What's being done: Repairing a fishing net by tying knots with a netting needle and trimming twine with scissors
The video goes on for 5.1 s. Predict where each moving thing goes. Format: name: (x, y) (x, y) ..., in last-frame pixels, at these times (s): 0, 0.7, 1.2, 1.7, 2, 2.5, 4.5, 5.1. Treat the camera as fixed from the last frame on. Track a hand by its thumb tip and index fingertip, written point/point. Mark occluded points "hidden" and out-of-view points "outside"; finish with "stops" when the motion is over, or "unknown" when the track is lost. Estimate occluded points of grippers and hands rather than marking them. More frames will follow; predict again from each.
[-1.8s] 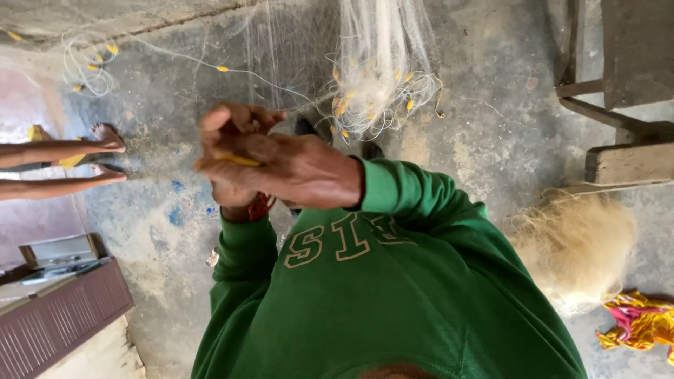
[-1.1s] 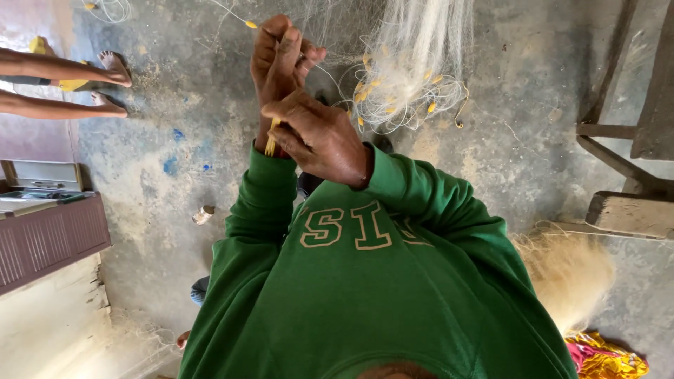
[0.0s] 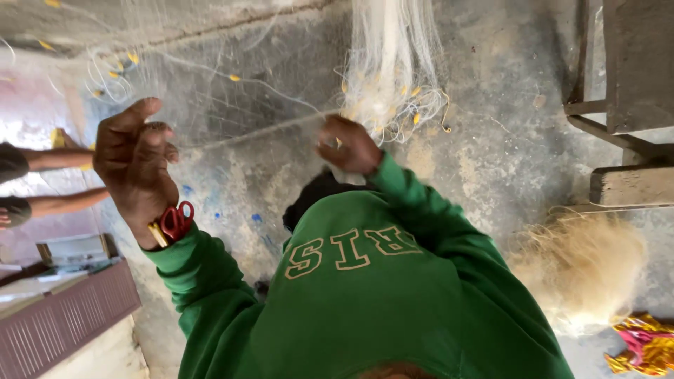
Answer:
yellow netting needle: (158, 235) (131, 237) (31, 289) (31, 277) (37, 273) (63, 251) (61, 323) (53, 303)
red-handled scissors: (176, 221) (151, 230) (56, 276) (55, 262) (58, 255) (84, 237) (84, 304) (72, 284)
white fishing net with yellow floats: (384, 68) (362, 103) (319, 111) (324, 130) (323, 150) (338, 143) (327, 123) (312, 126)
left hand: (156, 127)/(145, 111) (175, 167)/(190, 163) outside outside outside (6, 174)/(22, 164) outside outside
right hand: (316, 143)/(326, 142) (203, 222)/(177, 211) (226, 104)/(227, 69) (296, 173)/(299, 159) (345, 192)/(342, 186) (306, 226)/(305, 225) (225, 128)/(224, 93) (226, 232)/(224, 226)

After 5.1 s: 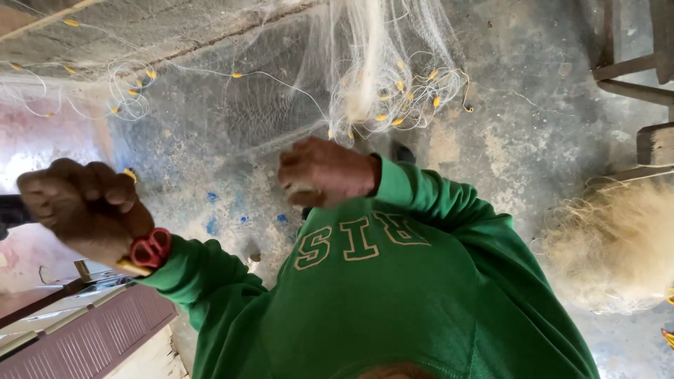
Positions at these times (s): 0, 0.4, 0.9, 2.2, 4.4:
yellow netting needle: (135, 268) (209, 237) (183, 248) (178, 248) hidden
red-handled scissors: (151, 249) (221, 226) (201, 235) (201, 233) (219, 230)
white fishing net with yellow floats: (374, 68) (379, 72) (371, 74) (338, 83) (381, 74)
left hand: (69, 174)/(70, 191) (261, 173)/(245, 156) (182, 180)/(201, 177) (187, 203)/(193, 204) (129, 190)/(150, 196)
right hand: (287, 197)/(286, 189) (269, 249)/(233, 241) (264, 246)/(232, 239) (269, 242)/(245, 226) (282, 133)/(277, 98)

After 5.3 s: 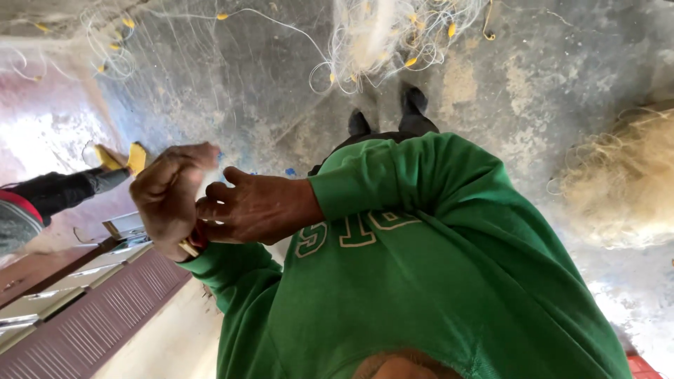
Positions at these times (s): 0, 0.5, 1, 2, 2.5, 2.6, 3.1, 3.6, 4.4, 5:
yellow netting needle: (189, 248) (192, 253) (176, 271) (130, 212) (122, 223) (146, 219) (169, 255) (146, 290) (109, 292) (109, 182)
red-handled scissors: (200, 236) (204, 248) (191, 252) (144, 198) (134, 208) (156, 207) (184, 243) (162, 269) (123, 271) (126, 169)
white fishing net with yellow floats: (381, 37) (383, 36) (368, 20) (346, 47) (323, 68) (338, 67) (373, 55) (393, 35) (389, 22) (389, 33)
left hand: (194, 174)/(202, 163) (121, 201)/(126, 191) (88, 229)/(100, 214) (47, 142)/(29, 140) (52, 149)/(38, 144) (74, 133)/(90, 134) (139, 191)/(157, 188) (34, 256)/(52, 242) outside/(16, 250) (22, 106)/(26, 95)
right hand: (230, 217)/(207, 223) (208, 225)/(189, 220) (256, 75)/(241, 42) (281, 191)/(256, 187) (284, 194)/(261, 192) (254, 207)/(229, 209) (198, 221)/(169, 218) (258, 46)/(250, 24) (266, 16)/(276, 11) (252, 195)/(230, 184)

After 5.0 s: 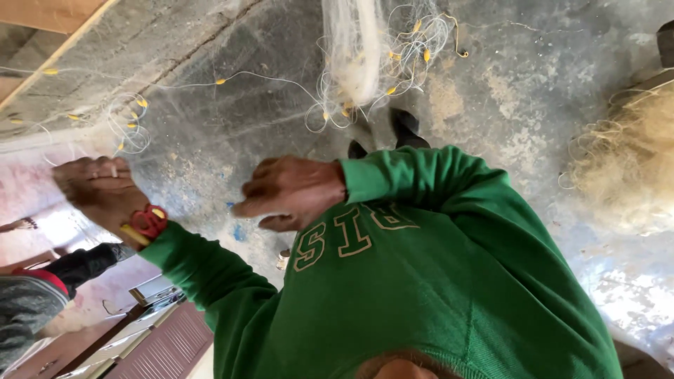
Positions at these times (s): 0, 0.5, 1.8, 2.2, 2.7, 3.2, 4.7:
yellow netting needle: (135, 235) (177, 261) (171, 293) (178, 302) (180, 274) (222, 212) (248, 166)
red-handled scissors: (150, 221) (189, 251) (188, 278) (195, 286) (195, 258) (227, 202) (269, 155)
white fishing net with yellow floats: (363, 61) (349, 62) (310, 62) (309, 44) (338, 29) (356, 37) outside
left hand: (60, 178)/(63, 167) (130, 191)/(143, 194) (129, 240)/(128, 239) (158, 246)/(148, 238) (143, 206)/(130, 212) (180, 120)/(159, 119) (222, 53)/(209, 55)
right hand: (262, 220)/(240, 211) (223, 220)/(184, 221) (246, 234)/(210, 230) (197, 147)/(157, 115) (250, 111)/(216, 84) (229, 148)/(183, 127) (320, 115)/(296, 86)

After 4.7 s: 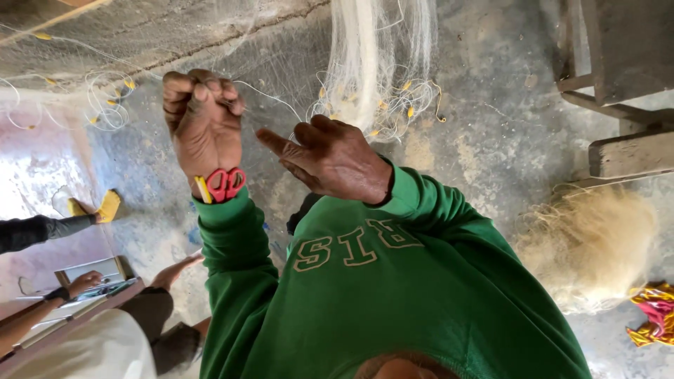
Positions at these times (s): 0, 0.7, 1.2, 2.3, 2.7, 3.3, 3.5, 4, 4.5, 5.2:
yellow netting needle: (203, 189) (162, 225) (169, 205) (158, 227) (165, 225) (242, 194) (239, 193) (221, 202) stops
red-handled scissors: (225, 184) (178, 214) (191, 202) (174, 216) (184, 216) (261, 189) (252, 193) (228, 206) (243, 196) (247, 187)
white fishing net with yellow floats: (369, 72) (316, 98) (309, 101) (317, 104) (320, 104) (310, 111) (311, 105) (314, 105) (309, 99) (311, 92)
left hand: (205, 93)/(192, 92) (158, 142)/(140, 137) (181, 127)/(183, 110) (174, 137)/(162, 136) (196, 133)/(176, 132) (274, 118)/(250, 124) (268, 117)/(245, 122) (240, 123)/(223, 127) (245, 117)/(219, 120) (241, 113)/(222, 119)
right hand: (282, 157)/(264, 132) (234, 182)/(205, 160) (218, 190)/(188, 169) (241, 173)/(218, 148) (248, 172)/(227, 148) (228, 239)/(217, 231) (227, 226)/(218, 218) (240, 216)/(229, 203) (262, 185)/(242, 182) (255, 185)/(222, 187)

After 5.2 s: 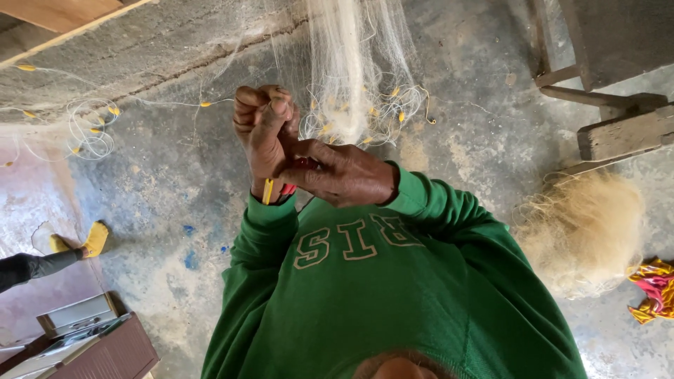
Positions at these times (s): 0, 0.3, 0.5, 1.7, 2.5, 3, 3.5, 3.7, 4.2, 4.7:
yellow netting needle: (268, 191) (271, 194) (269, 194) (265, 200) (262, 203) (263, 203) (262, 211) (263, 214) (262, 213) (258, 210)
red-handled scissors: (297, 174) (333, 161) (359, 124) (302, 158) (314, 105) (317, 104) (322, 110) (317, 112) (316, 113) (315, 106)
white fishing net with yellow floats: (353, 76) (351, 76) (345, 77) (356, 74) (346, 59) stops
left hand: (284, 101)/(262, 111) (283, 103)/(259, 114) (283, 107)/(262, 114) (279, 135)/(289, 125) (263, 130)/(253, 106) (267, 133)/(252, 103) (264, 139)/(251, 111) (268, 141)/(254, 112) (263, 141)/(248, 109) (263, 140)/(245, 106)
right hand: (302, 173)/(275, 174) (340, 159)/(339, 159) (360, 136)/(361, 130) (321, 182)/(297, 167) (323, 115)/(319, 81) (326, 108)/(325, 85) (332, 129)/(330, 89) (326, 119)/(322, 95) (327, 123)/(323, 92) (323, 108)/(324, 87)

